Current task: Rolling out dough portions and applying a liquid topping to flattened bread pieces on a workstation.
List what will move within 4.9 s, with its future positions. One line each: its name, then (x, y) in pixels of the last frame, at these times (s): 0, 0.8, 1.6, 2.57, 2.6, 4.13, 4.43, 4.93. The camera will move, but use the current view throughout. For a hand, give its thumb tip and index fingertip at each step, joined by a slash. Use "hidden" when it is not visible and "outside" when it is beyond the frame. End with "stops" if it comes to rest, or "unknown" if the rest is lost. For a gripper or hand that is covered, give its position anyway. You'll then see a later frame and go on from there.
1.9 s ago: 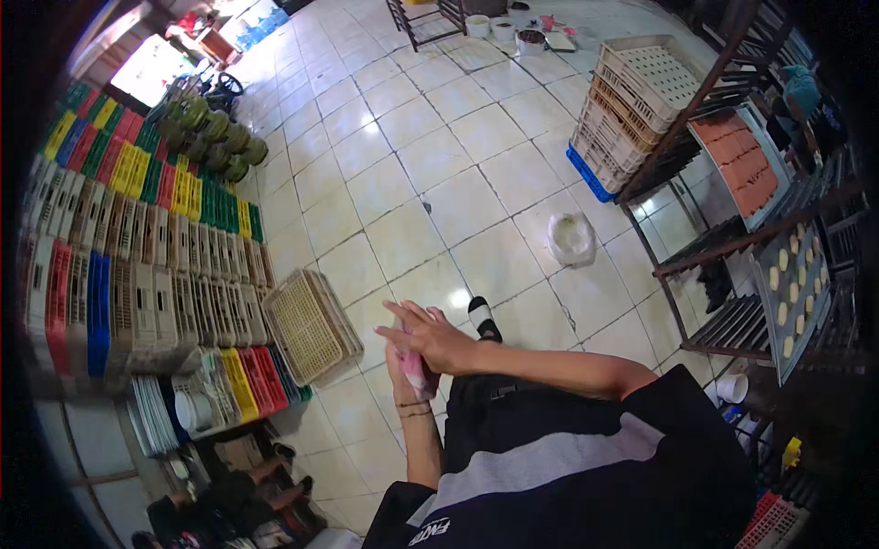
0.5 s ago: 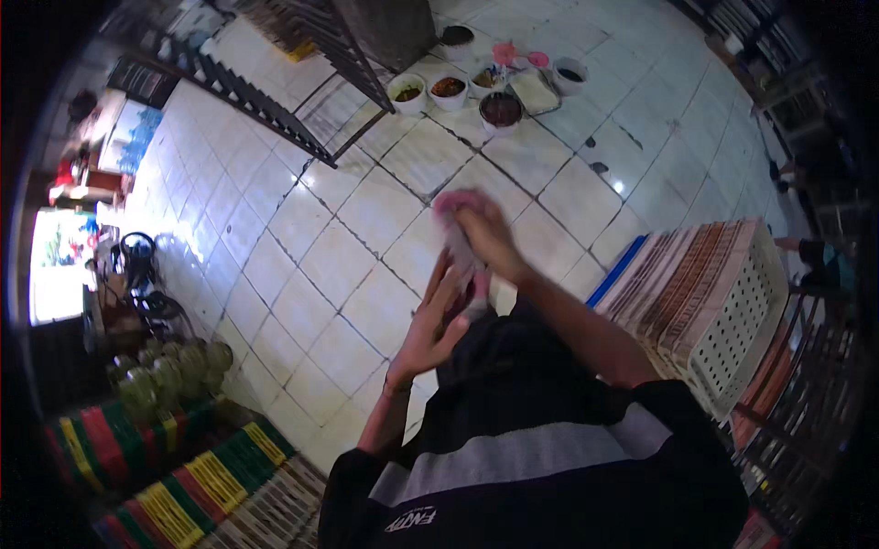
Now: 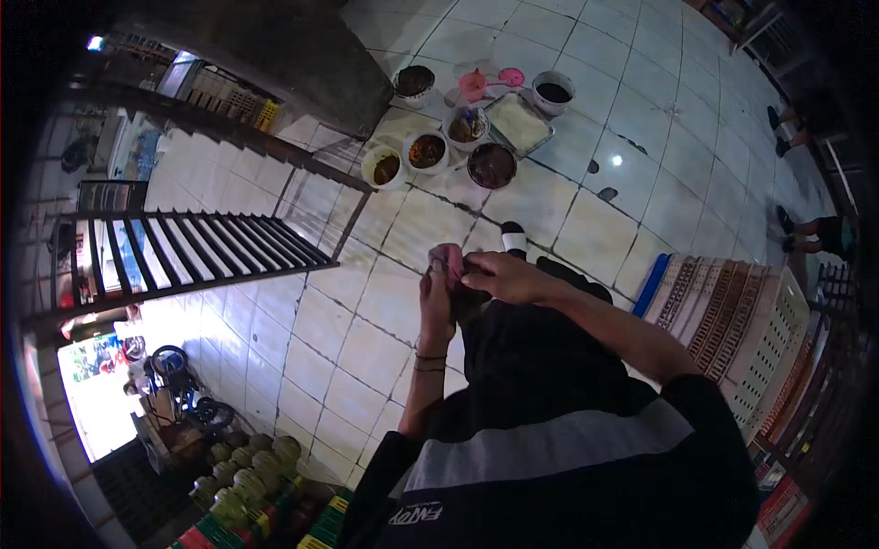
pink and white cloth: (446, 265) (431, 291) (481, 291) (550, 242) (551, 217) (556, 108) (601, 62) (611, 103)
bunch of white rolling tubes: hidden hidden hidden hidden hidden outside outside (361, 23)
left hand: (434, 262)/(448, 255) (430, 268)/(423, 278) (447, 272)/(458, 278) (541, 231)/(540, 234) (539, 213)/(537, 215) (554, 133)/(546, 134) (599, 90)/(594, 92) (605, 123)/(599, 125)
right hand: (462, 283)/(461, 271) (528, 262)/(525, 247) (681, 289)/(682, 276) (617, 175)/(606, 175) (617, 167)/(605, 168) (428, 12)/(427, 17) (352, 15)/(350, 18) (383, 22)/(380, 24)

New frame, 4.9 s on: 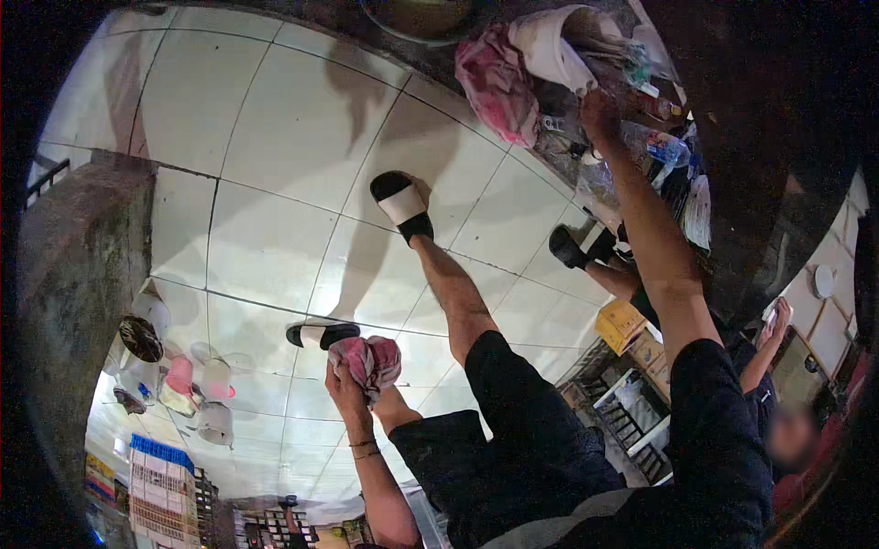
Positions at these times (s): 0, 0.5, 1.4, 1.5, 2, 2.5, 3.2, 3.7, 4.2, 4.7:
pink and white cloth: (367, 365) (368, 356) (356, 361) (368, 359) (373, 353) (365, 360) (373, 362) (391, 356) (386, 353) (384, 354)
bunch of white rolling tubes: (585, 69) (561, 66) (576, 57) (584, 62) (563, 25) (586, 18) (594, 14) (618, 9) (624, 103) (605, 16)
left hand: (340, 359)/(345, 344) (343, 349)/(352, 337) (332, 352)/(339, 341) (346, 350)/(351, 340) (355, 347)/(357, 336) (345, 355)/(346, 344) (355, 360)/(356, 347) (371, 353)/(371, 345) (365, 348)/(367, 337) (362, 348)/(364, 339)
right hand: (580, 92)/(580, 87) (585, 54)/(576, 50) (598, 28)/(600, 14) (592, 17)/(589, 1) (590, 22)/outside (577, 21)/(555, 3) (611, 9)/(616, 10) (608, 30)/outside (586, 83)/(588, 73) (623, 58)/(627, 49)

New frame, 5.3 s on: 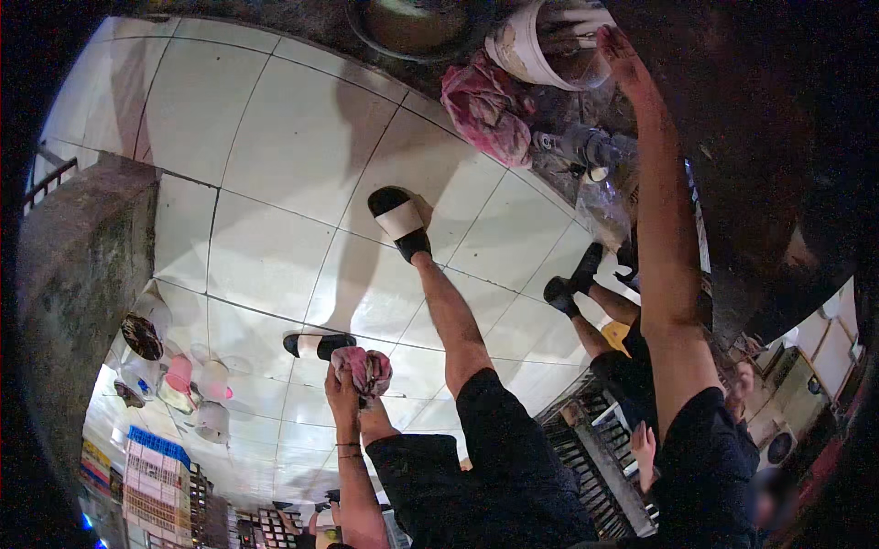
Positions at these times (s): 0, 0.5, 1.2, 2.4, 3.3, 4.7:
pink and white cloth: (361, 372) (355, 382) (353, 386) (358, 326) (404, 286) (390, 346)
left hand: (344, 365)/(348, 355) (339, 375)/(340, 365) (337, 380)/(340, 370) (357, 349)/(358, 318) (411, 295)/(352, 316) (361, 348)/(373, 332)
right hand: (613, 42)/(602, 34) (561, 57)/(561, 52) (573, 28)/(572, 27) (369, 337)/(369, 313) (399, 274)/(389, 264) (355, 273)/(349, 264)

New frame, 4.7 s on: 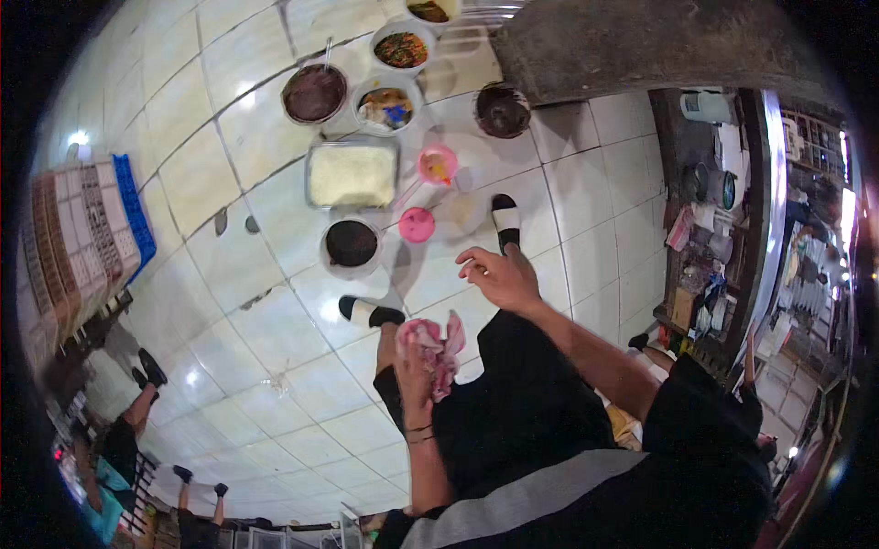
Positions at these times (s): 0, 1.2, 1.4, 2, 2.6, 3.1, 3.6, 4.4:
pink and white cloth: (431, 353) (320, 243) (277, 273) (226, 182) (237, 97) (324, 122) (280, 130) (215, 197)
white bucket of colorful chips: (402, 49) (402, 49) (402, 49) (402, 49) (402, 49) (402, 49) (390, 81) (229, 111)
yellow filling pouch with blue ends: (385, 106) (385, 106) (385, 106) (385, 106) (385, 106) (445, 146) (404, 193) (324, 306)
left hand: (408, 335)/(421, 332) (278, 283)/(295, 276) (296, 315)/(293, 277) (224, 181)/(231, 174) (252, 90)/(259, 88) (358, 105)/(341, 118) (310, 119)/(288, 125) (222, 176)/(226, 184)
right hand: (469, 271)/(463, 262) (403, 207)/(392, 198) (295, 287)/(293, 254) (358, 238)/(361, 227) (444, 255)/(439, 262) (414, 235)/(418, 248) (365, 281)/(361, 292) (355, 361)/(359, 369)

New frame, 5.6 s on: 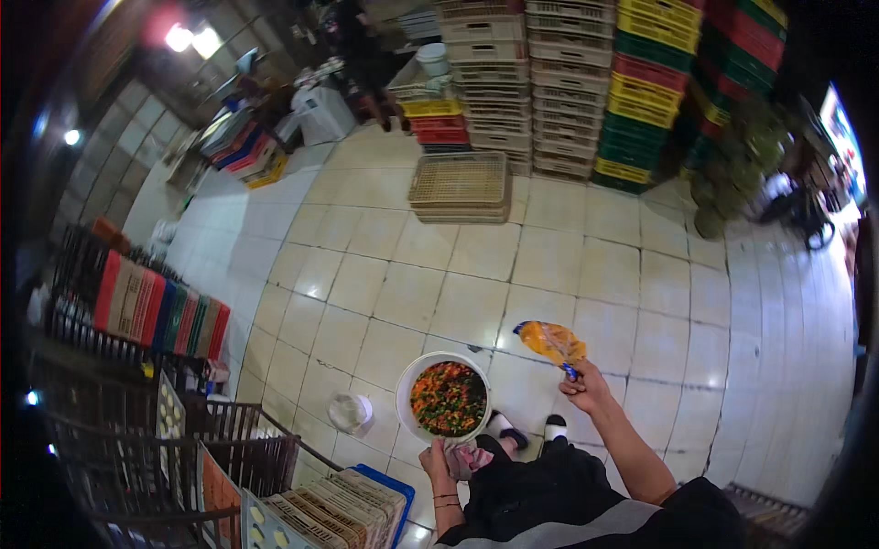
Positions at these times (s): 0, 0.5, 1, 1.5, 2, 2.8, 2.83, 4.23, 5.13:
pink and white cloth: (466, 458) (496, 414) (463, 419) (427, 415) (381, 395) (304, 347) (301, 344) (235, 317) (224, 135)
white bucket of colorful chips: (445, 398) (474, 359) (428, 366) (385, 368) (351, 358) (281, 340) (279, 336) (226, 283) (257, 129)
yellow filling pouch with blue ends: (551, 343) (535, 330) (451, 298) (397, 321) (392, 301) (359, 236) (361, 233) (252, 190) (278, 134)
left hand: (436, 439)/(445, 446) (462, 408)/(469, 419) (439, 419)/(443, 432) (434, 424)/(448, 438) (407, 413)/(423, 426) (349, 391)/(370, 402) (349, 389)/(369, 400) (245, 344)/(252, 354) (255, 174)/(252, 185)
right hand: (572, 362)/(573, 363) (533, 341)/(528, 332) (462, 368)/(444, 356) (448, 339)/(417, 327) (401, 280)/(389, 290) (361, 197)/(352, 210) (365, 196)/(356, 208) (291, 208)/(293, 204) (315, 169)/(320, 165)

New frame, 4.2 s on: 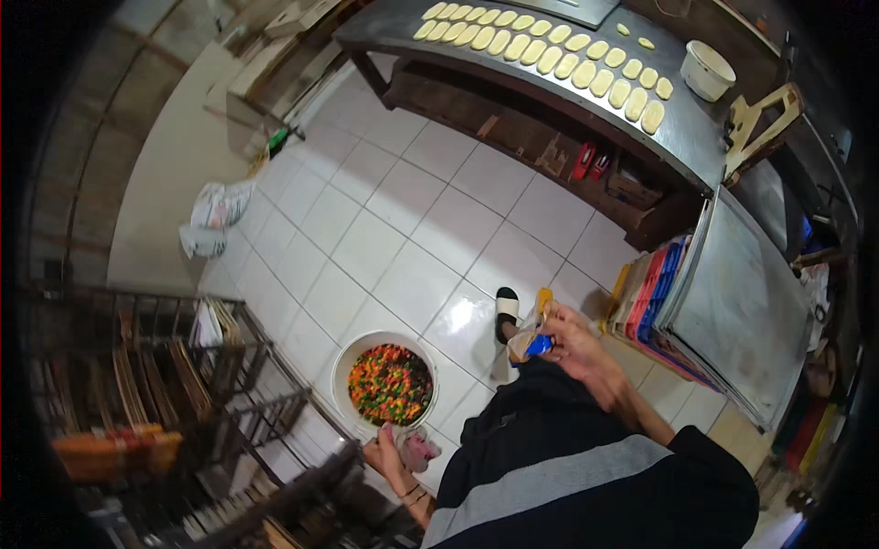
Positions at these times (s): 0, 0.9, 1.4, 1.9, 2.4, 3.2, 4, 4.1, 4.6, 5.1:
pink and white cloth: (413, 447) (468, 128) (688, 70) (696, 122) (709, 147) stops
white bucket of colorful chips: (386, 383) (510, 139) (652, 128) (645, 122) (633, 136) (646, 158) (695, 132) stops
yellow filling pouch with blue ends: (532, 332) (607, 280) (622, 275) (622, 261) (626, 260) (674, 246) (573, 123) (566, 135) (540, 124) (519, 152)
left hand: (383, 421)/(393, 434) (441, 160)/(427, 176) (590, 122)/(594, 140) (610, 171)/(605, 192) (586, 147)/(582, 161) (593, 170)/(582, 160) (567, 131)/(573, 140) (544, 117)/(562, 134) (547, 131)/(524, 116) (551, 182)/(529, 164)
right hand: (546, 324)/(549, 314) (619, 301)/(627, 294) (625, 304)/(637, 293) (639, 287)/(647, 277) (642, 284)/(649, 276) (685, 264)/(693, 253) (551, 174)/(617, 134) (532, 185)/(595, 141) (532, 171)/(551, 138) (518, 187)/(516, 168)

